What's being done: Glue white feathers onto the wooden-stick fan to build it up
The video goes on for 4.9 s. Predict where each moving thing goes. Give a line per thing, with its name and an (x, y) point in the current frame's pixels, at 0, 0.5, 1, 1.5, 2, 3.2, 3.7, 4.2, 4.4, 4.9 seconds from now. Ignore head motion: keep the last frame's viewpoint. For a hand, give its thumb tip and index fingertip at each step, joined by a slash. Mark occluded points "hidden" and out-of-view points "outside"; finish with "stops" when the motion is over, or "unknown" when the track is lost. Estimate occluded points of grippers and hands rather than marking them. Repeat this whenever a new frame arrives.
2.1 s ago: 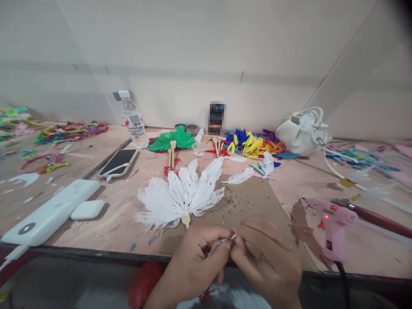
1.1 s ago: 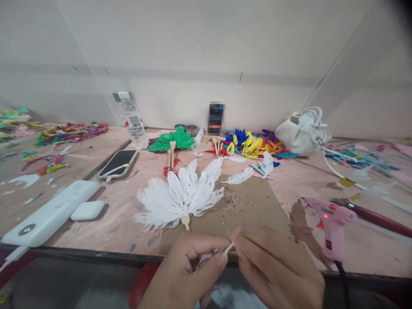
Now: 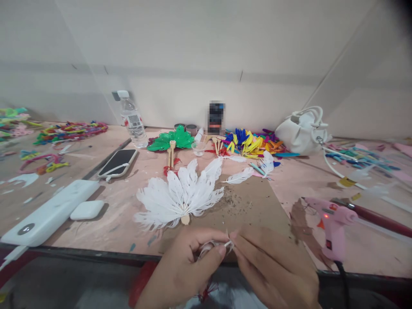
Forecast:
single white feather: (211, 246) (209, 251) (211, 245) (216, 248) (213, 245) (208, 256) (222, 231) (232, 239) (237, 246) (255, 248)
left hand: (227, 246)/(244, 246) (227, 248)/(237, 254) (230, 243)/(236, 247) (230, 246)/(240, 250) (226, 242)/(238, 246) (220, 258)/(222, 249) (241, 228)/(236, 242) (250, 239)/(243, 257) (255, 248)/(248, 274) (254, 249)/(253, 271)
right hand: (245, 242)/(233, 243) (253, 228)/(247, 235) (245, 241)/(234, 241) (247, 235)/(242, 245) (244, 239)/(234, 240) unknown

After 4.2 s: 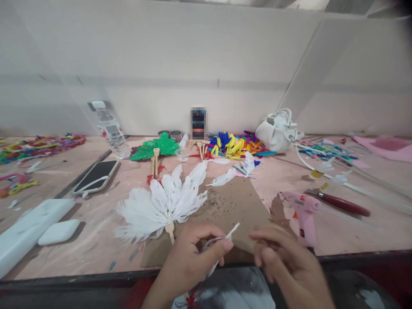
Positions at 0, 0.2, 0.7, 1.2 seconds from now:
single white feather: (215, 243) (219, 250) (235, 249) (220, 238)
left hand: (232, 240)/(227, 260) (236, 249)/(231, 277) (235, 250)/(236, 273) (220, 235)/(224, 252)
right hand: (266, 246)/(257, 242) (237, 230)/(234, 246) (249, 229)/(244, 243) (312, 216)/(333, 235)

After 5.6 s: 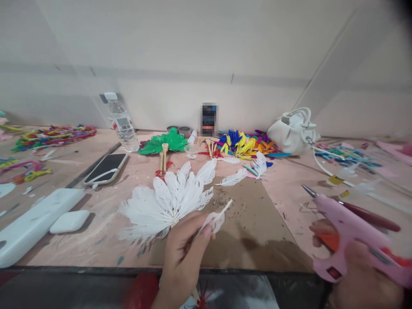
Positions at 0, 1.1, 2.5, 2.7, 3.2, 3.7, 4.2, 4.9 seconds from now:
white feather fan on wooden stick: (167, 202) (167, 202) (204, 181) (208, 185) (212, 196) (214, 197) (211, 199) (211, 203)
single white feather: (212, 224) (234, 275) hidden (338, 223) (289, 210) (278, 209) (272, 212) (265, 210)
pink hot glue gun: (351, 233) (333, 227) stops
left hand: (210, 223)/(219, 228) (239, 249)/(253, 260) (202, 217)/(200, 219) (212, 217)/(211, 224) (223, 222)/(218, 254) (227, 225)/(223, 259) (219, 225)/(216, 262) (214, 228)/(211, 270)
right hand: (329, 228)/(318, 223) (251, 257)/(243, 239) unknown

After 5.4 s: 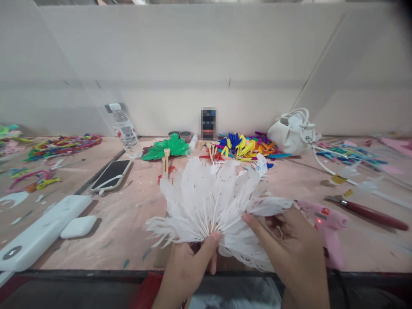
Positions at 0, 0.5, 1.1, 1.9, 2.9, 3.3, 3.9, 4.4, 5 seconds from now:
white feather fan on wooden stick: (211, 206) (208, 208) (203, 201) (216, 204) (214, 207) (215, 206) (218, 206) (216, 206) (221, 203)
single white feather: (261, 209) (250, 201) (236, 188) (253, 194) (252, 197) (258, 201) (261, 200) (259, 201) (259, 192)
left hand: (217, 230)/(210, 275) (216, 229)/(208, 274) (207, 220)/(209, 269) (225, 230)/(231, 266) (213, 232)/(221, 271) (218, 234)/(221, 273) (222, 235)/(223, 280) (219, 234)/(223, 271) (226, 230)/(225, 261)
right hand: (245, 213)/(253, 211) (261, 195)/(271, 185) (227, 259)/(219, 237) (227, 221)/(227, 222) (225, 227)/(228, 262) (225, 227)/(228, 233) (226, 229)/(230, 229) (227, 227)/(223, 233) (231, 221)/(229, 237)

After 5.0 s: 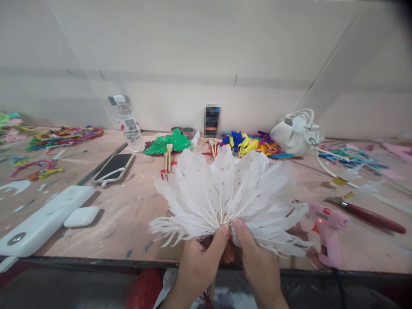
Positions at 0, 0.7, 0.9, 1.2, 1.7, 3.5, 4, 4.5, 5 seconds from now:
white feather fan on wooden stick: (223, 198) (219, 202) (220, 201) (222, 202) (223, 201) (216, 208) (215, 203) (211, 200) (210, 202)
single white feather: (263, 189) (255, 193) (254, 192) (263, 196) (266, 195) hidden hidden hidden hidden
left hand: (229, 225)/(227, 253) (223, 229)/(220, 260) (224, 230)/(221, 261) (225, 231)/(222, 260) (229, 229)/(223, 256) (225, 232)/(223, 260) (226, 227)/(220, 253) (221, 221)/(216, 245) (215, 220)/(214, 248)
right hand: (234, 217)/(230, 232) (225, 222)/(224, 251) (228, 222)/(227, 251) (230, 223)/(228, 261) (229, 223)/(225, 258) (233, 220)/(232, 219) (251, 202)/(249, 197) (255, 203)/(248, 192) (228, 222)/(225, 210)

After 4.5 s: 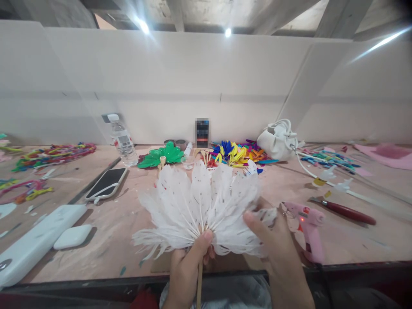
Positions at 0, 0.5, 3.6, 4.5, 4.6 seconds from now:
white feather fan on wooden stick: (203, 209) (203, 211) (187, 201) (122, 207) (124, 207)
left hand: (213, 229)/(210, 253) (208, 229)/(208, 256) (200, 220)/(201, 249) (155, 214)/(151, 232) (151, 214)/(148, 234)
right hand: (241, 209)/(236, 199) (219, 229)/(217, 218) unknown

